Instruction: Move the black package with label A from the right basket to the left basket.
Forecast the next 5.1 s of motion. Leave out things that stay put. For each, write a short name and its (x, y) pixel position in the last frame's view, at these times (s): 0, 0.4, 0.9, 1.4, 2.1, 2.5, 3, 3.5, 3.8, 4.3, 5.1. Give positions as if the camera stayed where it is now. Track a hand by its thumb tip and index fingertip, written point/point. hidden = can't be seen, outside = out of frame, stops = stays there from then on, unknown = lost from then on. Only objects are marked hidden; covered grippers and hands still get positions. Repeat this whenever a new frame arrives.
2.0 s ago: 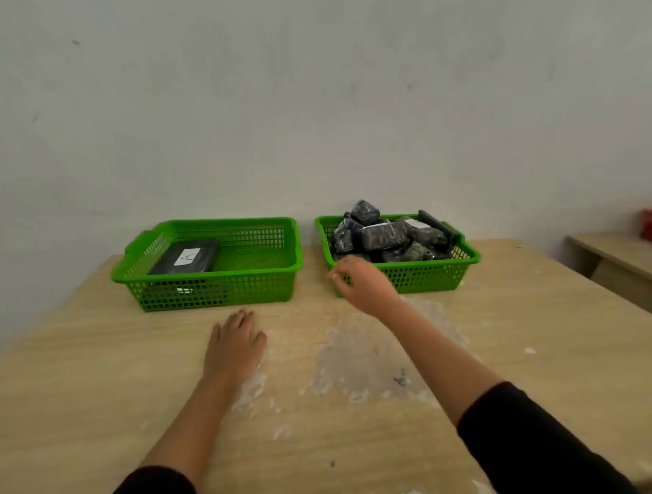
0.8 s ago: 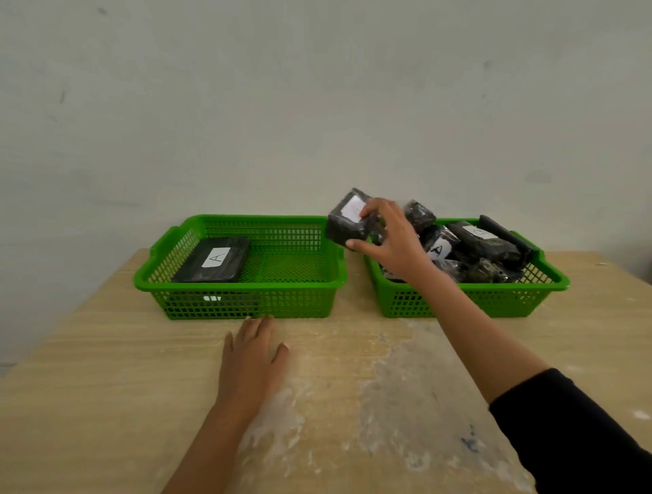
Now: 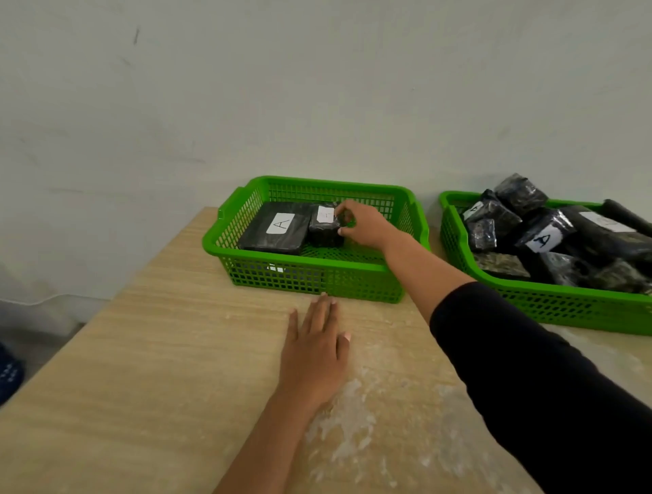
black package with bold A label: (544, 235) (544, 235) (544, 235) (543, 236) (568, 191) (386, 206) (345, 243) (325, 239) stops
left hand: (345, 327)/(334, 290) (344, 327)/(335, 290) (344, 327)/(336, 291) (372, 333)/(368, 298) (360, 328)/(350, 291) (347, 326)/(340, 292) stops
right hand: (340, 231)/(338, 215) (341, 229)/(338, 217) (411, 194)/(401, 184) (563, 244)/(571, 205) (594, 165)/(605, 160) (389, 183)/(391, 175) (346, 229)/(353, 235) (324, 225)/(340, 234) (316, 248)/(332, 229) (315, 242)/(331, 225) (345, 240)/(354, 215)

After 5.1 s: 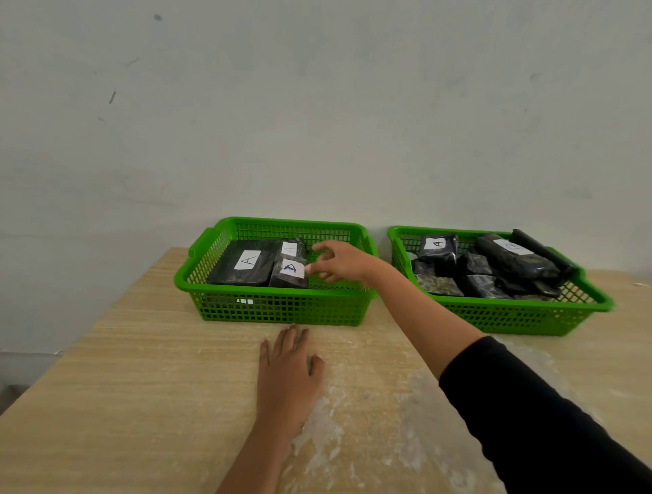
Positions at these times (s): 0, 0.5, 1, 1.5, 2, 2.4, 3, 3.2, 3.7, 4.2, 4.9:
black cube package with A label: (438, 249) (437, 249) (437, 250) (434, 260) (433, 259) (380, 204) (318, 252) stops
brownish wrapped package with A label: (439, 285) (439, 285) (439, 285) (439, 285) (439, 285) (439, 285) (439, 285) (439, 285) (441, 279) (442, 272) (446, 268)
left hand: (315, 348)/(305, 318) (319, 349)/(315, 321) (318, 347)/(315, 319) (309, 361)/(294, 326) (304, 358)/(283, 323) stops
right hand: (307, 271)/(314, 249) (431, 246)/(434, 235) (450, 247)/(447, 244) (423, 269)/(435, 252) (419, 264)/(448, 249) (373, 209)/(385, 194) (336, 259)/(326, 240) (333, 260)/(336, 239) (377, 227)/(379, 200) (441, 244)/(454, 271) (444, 292)/(462, 238)

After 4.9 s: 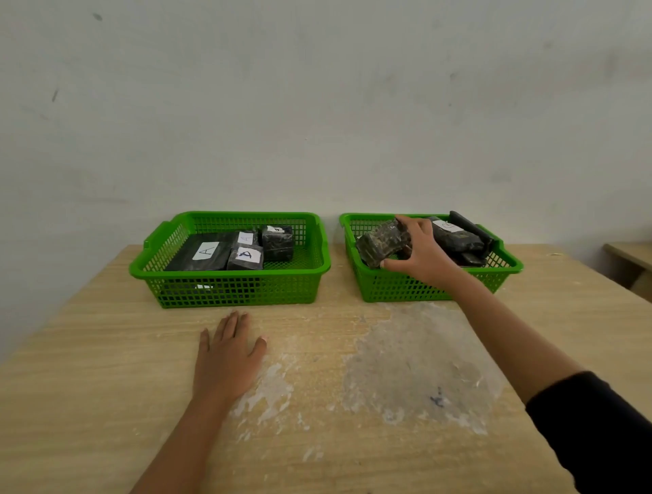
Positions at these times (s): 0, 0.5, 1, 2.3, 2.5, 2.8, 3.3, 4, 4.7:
brownish wrapped package with A label: (382, 242) (378, 240) (369, 248) (331, 230) (293, 236) (286, 254) (291, 257) (296, 238) (298, 250)
right hand: (380, 264)/(396, 216) (379, 257)/(393, 209) (362, 281)/(377, 253) (356, 224)/(324, 213) (318, 228)/(284, 224) (285, 259)/(277, 254) (287, 271)/(289, 240) (290, 247)/(293, 219) (296, 257)/(294, 230)

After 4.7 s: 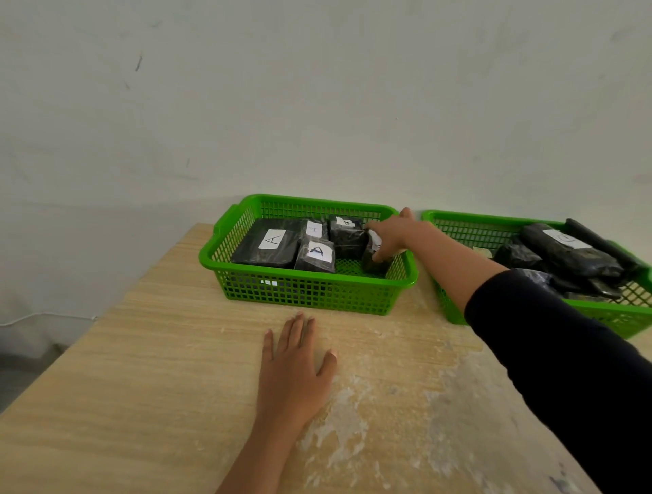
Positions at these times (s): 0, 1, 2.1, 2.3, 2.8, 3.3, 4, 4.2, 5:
shiny gray-black package with A label: (533, 279) (533, 279) (477, 266) (475, 251) (365, 242) (351, 257) stops
right hand: (371, 259)/(369, 226) (375, 223)/(394, 199) (475, 246)/(482, 243) (477, 236)/(487, 231) (368, 227)/(382, 233) (352, 270)/(365, 272) (359, 265)/(348, 251) (325, 264)/(344, 236) (424, 219)/(422, 199)

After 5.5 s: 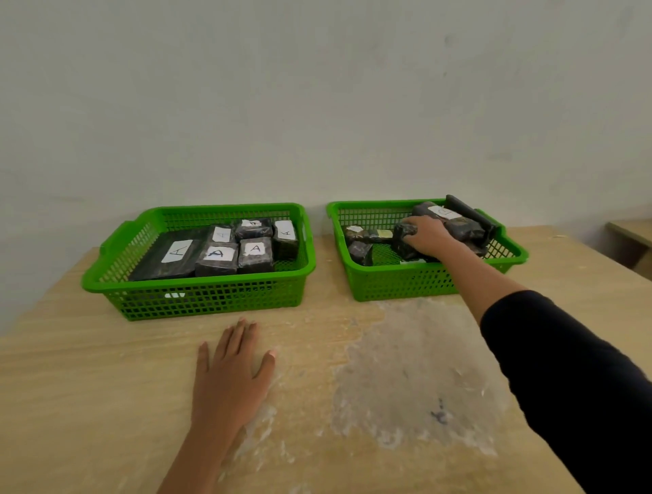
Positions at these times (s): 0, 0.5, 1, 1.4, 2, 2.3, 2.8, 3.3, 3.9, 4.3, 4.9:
crinkled black package with small label: (407, 239) (392, 230) (364, 215) (335, 239) (353, 237) (328, 224) (282, 245) (277, 252) (275, 255) (275, 261) (280, 254)
right hand: (407, 235)/(405, 221) (394, 219)/(401, 232) (377, 200)/(370, 211) (333, 239)/(338, 212) (360, 250)/(355, 216) (341, 240)/(337, 209) (299, 233)/(269, 226) (294, 241)/(266, 233) (285, 247)/(279, 245) (273, 268)/(291, 258) (283, 264)/(282, 235)

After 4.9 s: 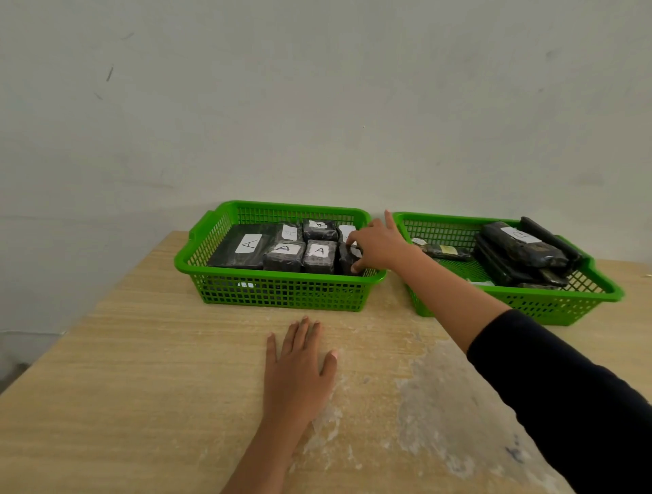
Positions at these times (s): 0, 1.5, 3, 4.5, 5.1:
small thin black packet with label: (429, 266) (429, 266) (411, 250) (319, 277) hidden
right hand: (349, 269)/(349, 240) (323, 232)/(320, 220) (419, 256)/(397, 225) (327, 265)/(314, 274) (364, 242)/(346, 251)

